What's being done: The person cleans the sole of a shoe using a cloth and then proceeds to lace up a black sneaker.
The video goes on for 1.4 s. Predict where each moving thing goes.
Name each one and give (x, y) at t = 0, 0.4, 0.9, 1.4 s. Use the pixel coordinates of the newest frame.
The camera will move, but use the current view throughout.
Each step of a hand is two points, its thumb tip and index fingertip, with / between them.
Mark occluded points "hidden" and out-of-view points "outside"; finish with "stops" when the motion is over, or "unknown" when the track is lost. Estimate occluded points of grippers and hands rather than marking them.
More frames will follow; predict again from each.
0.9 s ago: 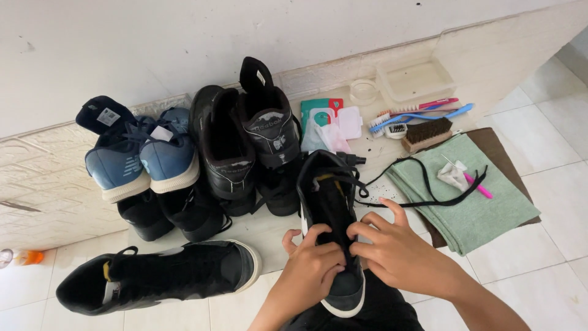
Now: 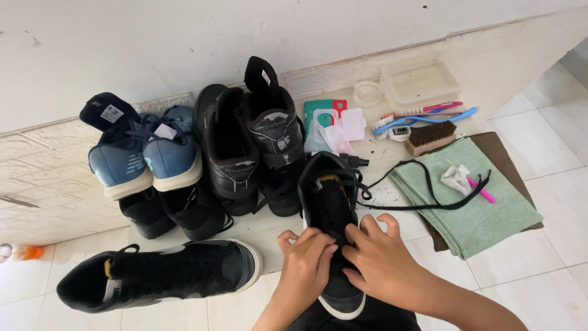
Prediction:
left hand: (329, 244)/(334, 250) (329, 243)/(334, 248) (343, 255)/(345, 256) (337, 258)/(338, 269)
right hand: (345, 268)/(355, 257) (350, 259)/(351, 254) (366, 252)/(360, 253) (364, 256)/(358, 270)

